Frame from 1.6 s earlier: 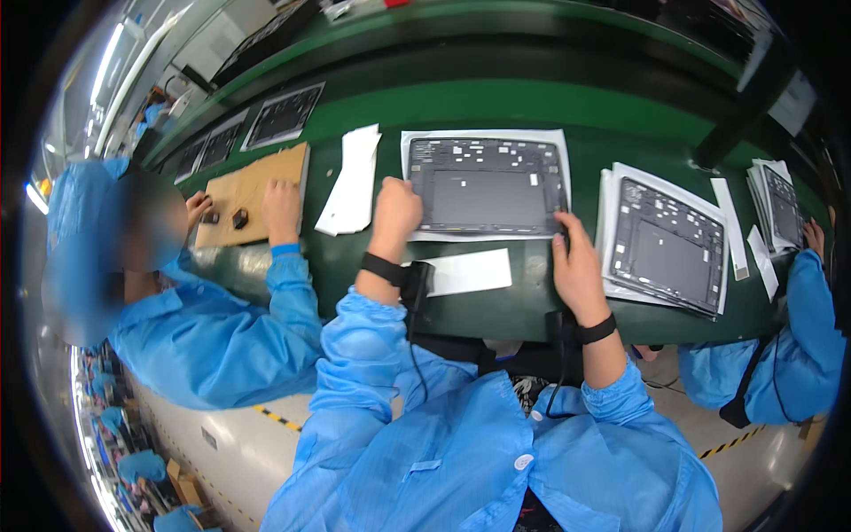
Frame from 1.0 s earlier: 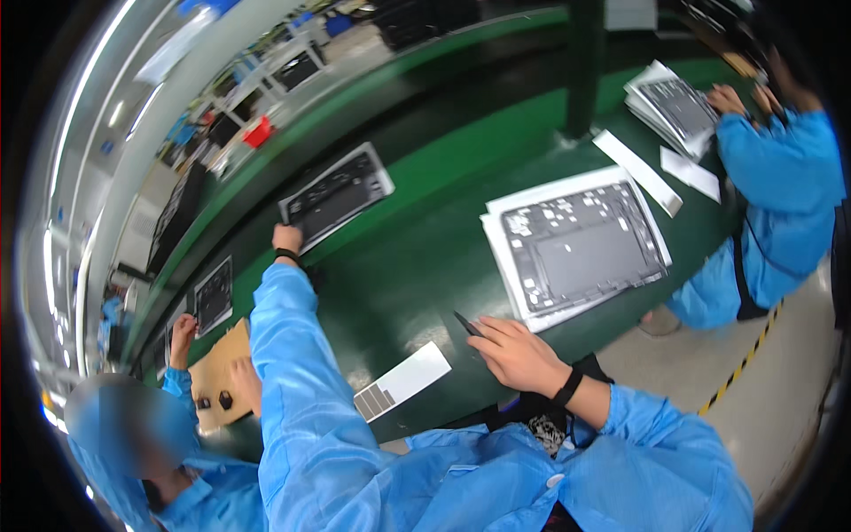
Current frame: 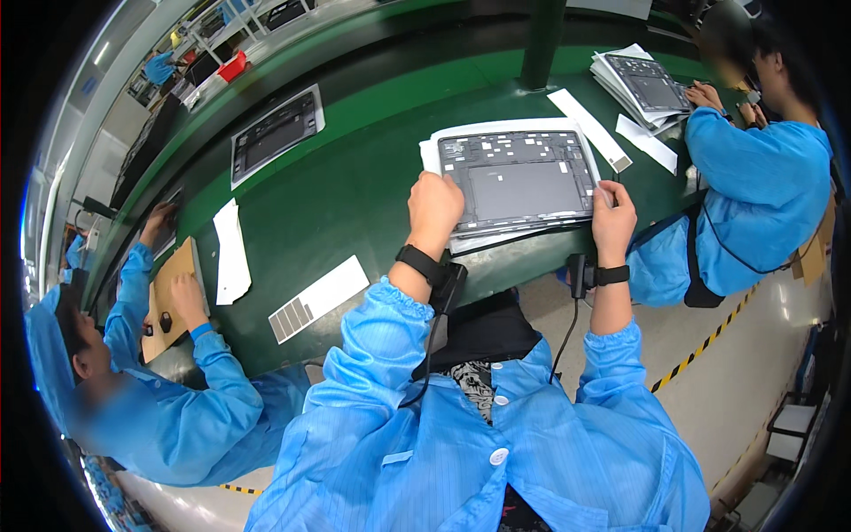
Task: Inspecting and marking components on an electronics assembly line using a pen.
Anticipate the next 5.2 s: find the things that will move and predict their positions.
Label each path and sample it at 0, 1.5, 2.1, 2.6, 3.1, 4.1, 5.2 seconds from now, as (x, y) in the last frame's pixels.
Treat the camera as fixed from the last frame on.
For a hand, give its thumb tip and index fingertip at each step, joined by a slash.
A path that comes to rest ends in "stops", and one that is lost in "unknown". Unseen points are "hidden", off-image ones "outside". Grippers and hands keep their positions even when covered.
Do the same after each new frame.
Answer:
dark tablet housing on white sheet: (515, 177) (322, 220) stops
black pen-like tweezers: (610, 197) (396, 226) (334, 279) (303, 212) (295, 212) (308, 189) (356, 243)
left hand: (447, 179)/(439, 185) (333, 334)/(315, 306) (352, 329)/(330, 304) (284, 279)/(280, 280) (288, 261)/(276, 260) (293, 271)/(272, 252) (330, 339)/(314, 322)
right hand: (601, 190)/(602, 184) (378, 214)/(368, 225) (325, 283)/(328, 283) (294, 213)/(292, 207) (288, 213)/(292, 211) (292, 196)/(294, 202) (335, 266)/(331, 253)

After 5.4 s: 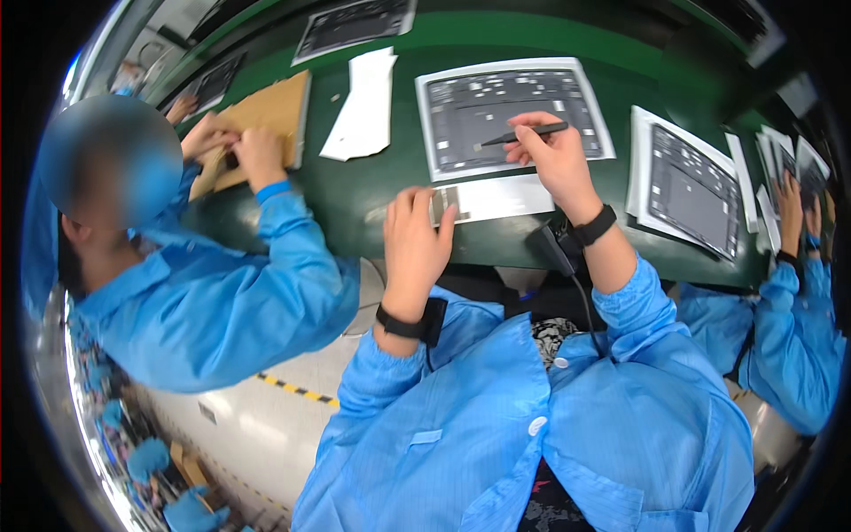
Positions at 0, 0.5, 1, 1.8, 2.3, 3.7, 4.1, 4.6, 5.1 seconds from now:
dark tablet housing on white sheet: (512, 117) (512, 117) (512, 117) (512, 117) (512, 117) (512, 117) (500, 117) (495, 36) (488, 14)
black pen-like tweezers: (525, 133) (467, 129) (465, 130) (499, 195) (613, 127) (598, 119) (596, 169) (589, 190) (584, 209)
left hand: (451, 210)/(431, 191) (439, 184)/(419, 161) (452, 175)/(427, 148) (496, 275)/(481, 216) (500, 212)/(486, 190) (588, 166)/(575, 139) (418, 138)/(398, 140) (410, 19)/(409, 16) (461, 11)/(444, 11)
right hand: (518, 125)/(509, 123) (459, 127)/(456, 129) (456, 130)/(457, 133) (493, 192)/(491, 197) (607, 123)/(620, 106) (594, 117)/(599, 109) (591, 173)/(589, 149) (578, 233)/(580, 198) (582, 245)/(583, 221)

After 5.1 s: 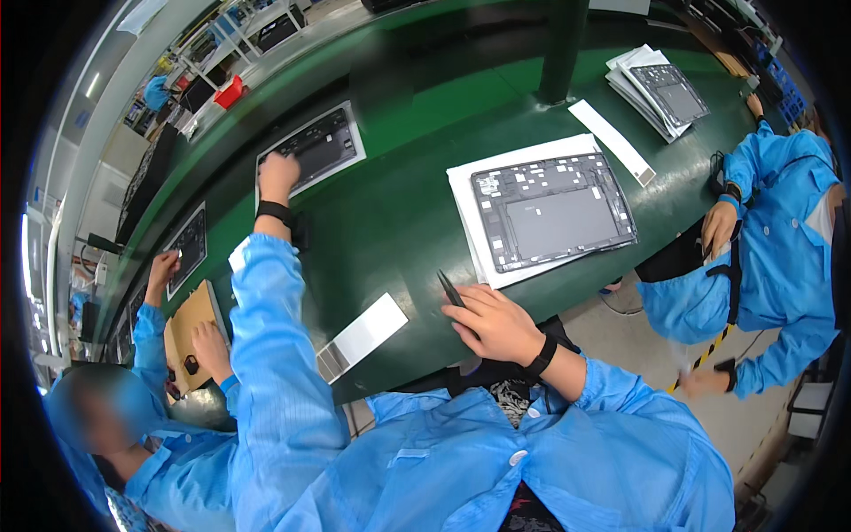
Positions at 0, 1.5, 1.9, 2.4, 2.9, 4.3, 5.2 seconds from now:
dark tablet housing on white sheet: (314, 149) (258, 194) stops
dark tablet housing on white sheet: (552, 210) (405, 158) (356, 228) (357, 247) stops
black pen-like tweezers: (452, 294) hidden (626, 211) (670, 215) (377, 312) (319, 238) (327, 223)
left hand: (295, 156)/(284, 161) (360, 197)/(362, 207) (286, 255)/(293, 257) (385, 360)/(360, 333) (406, 366)/(379, 342) (313, 285)/(299, 276) (326, 272)/(305, 260)
right hand: (466, 325)/(454, 307) (623, 197)/(629, 187) (619, 211)/(624, 200) (676, 220)/(668, 198) (366, 312)/(369, 316) (312, 237)/(313, 237) (314, 227)/(318, 231)

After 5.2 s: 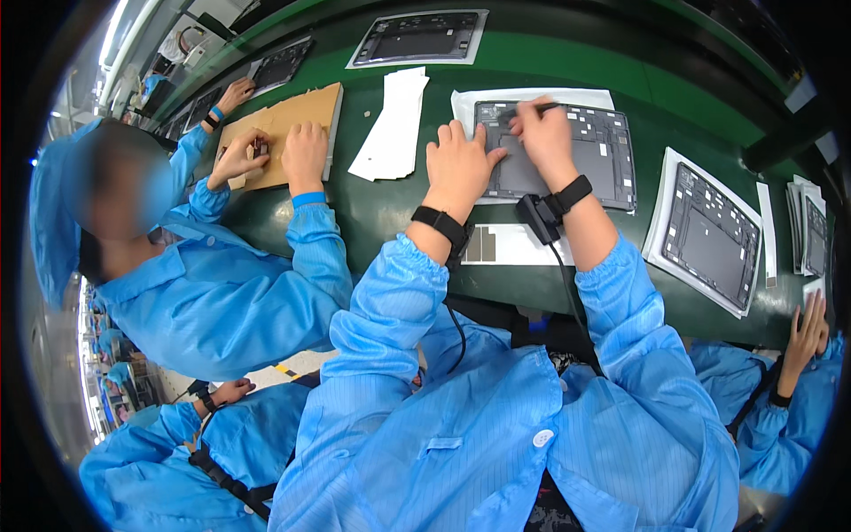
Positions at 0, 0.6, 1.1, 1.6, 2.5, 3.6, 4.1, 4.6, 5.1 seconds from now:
black pen-like tweezers: (535, 110) (533, 226) (545, 164) (516, 159) (514, 161) (629, 184) (654, 173) (648, 168) (691, 206)
left hand: (499, 152)/(481, 128) (520, 299)/(509, 254) (507, 258)/(492, 233) (487, 203)/(468, 178) (504, 204)/(478, 170) (513, 271)/(494, 250) (617, 218)/(610, 176) (617, 216)/(615, 175) (605, 177)/(592, 140)
right hand: (520, 105)/(518, 111) (524, 224)/(526, 227) (542, 154)/(533, 149) (508, 155)/(504, 157) (504, 155)/(505, 165) (626, 175)/(628, 161) (648, 166)/(655, 162) (641, 166)/(648, 162) (687, 198)/(676, 187)

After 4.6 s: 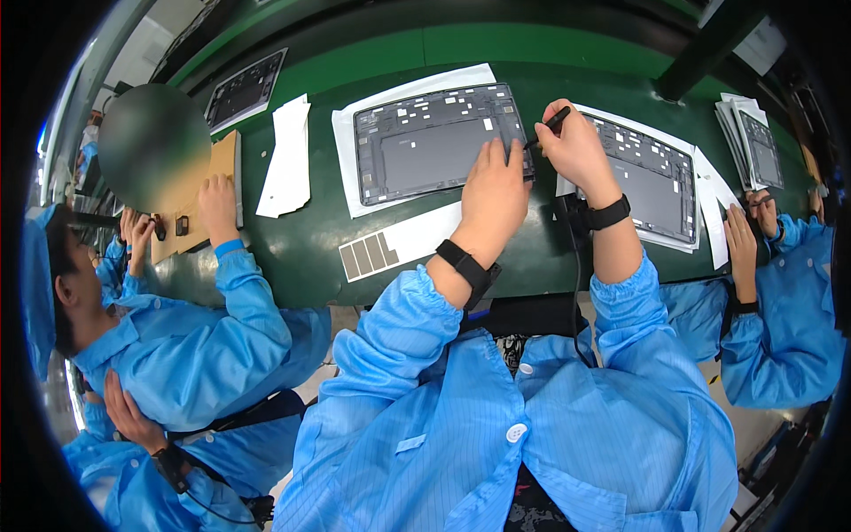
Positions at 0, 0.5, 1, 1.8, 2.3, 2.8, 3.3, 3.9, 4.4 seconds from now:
dark tablet housing on white sheet: (440, 141) (440, 141) (457, 127) (378, 34) (351, 41) stops
dark tablet housing on white sheet: (642, 180) (642, 180) (642, 180) (642, 180) (633, 177) (536, 99) (438, 135) (449, 138) (449, 138)
black pen-like tweezers: (548, 128) (602, 153) (602, 209) (595, 216) (703, 227) (693, 223) (687, 227) (536, 206) (447, 209)
left hand: (526, 184)/(513, 145) (499, 149)/(477, 117) (374, 119)/(367, 123) (365, 28)/(350, 31) (572, 157)/(555, 158) (436, 70)/(435, 74) (359, 152)/(340, 154) (444, 276)/(432, 238) (458, 289)/(435, 246)
right hand: (539, 127)/(547, 121) (594, 146)/(582, 138) (594, 223)/(592, 200) (589, 233)/(585, 210) (689, 229)/(699, 214) (676, 224)/(687, 215) (681, 226)/(689, 214) (527, 201)/(515, 197) (435, 203)/(432, 212)

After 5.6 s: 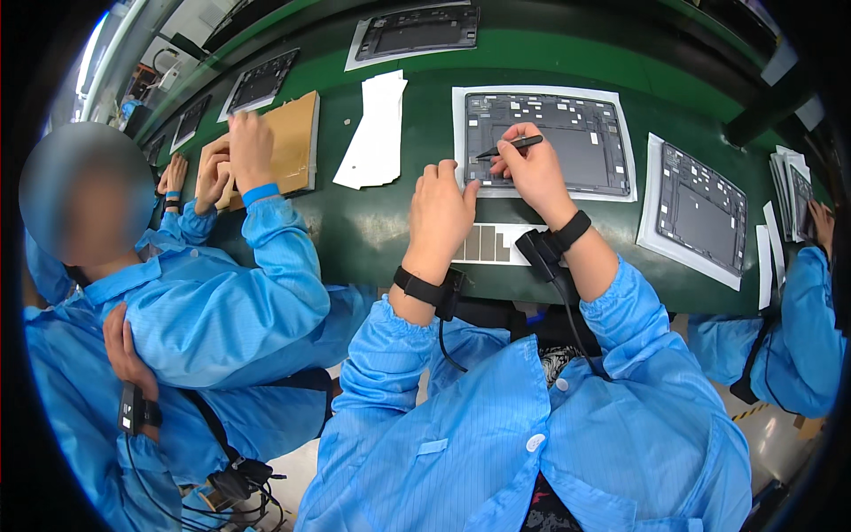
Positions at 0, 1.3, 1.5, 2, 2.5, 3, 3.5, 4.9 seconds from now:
black pen-like tweezers: (509, 146) (554, 239) (548, 241) (582, 166) (506, 104) (505, 104) (514, 99) (653, 154)
left hand: (474, 184)/(455, 167) (524, 306)/(518, 256) (528, 312)/(519, 256) (528, 291)/(511, 247) (479, 160)/(460, 130) (479, 159)/(460, 130) (500, 144)/(473, 118) (588, 228)/(571, 198)
right hand: (501, 141)/(504, 138) (547, 231)/(549, 238) (538, 235)/(543, 242) (574, 156)/(571, 141) (496, 99)/(497, 99) (498, 100)/(499, 103) (501, 96)/(502, 103) (648, 149)/(649, 143)

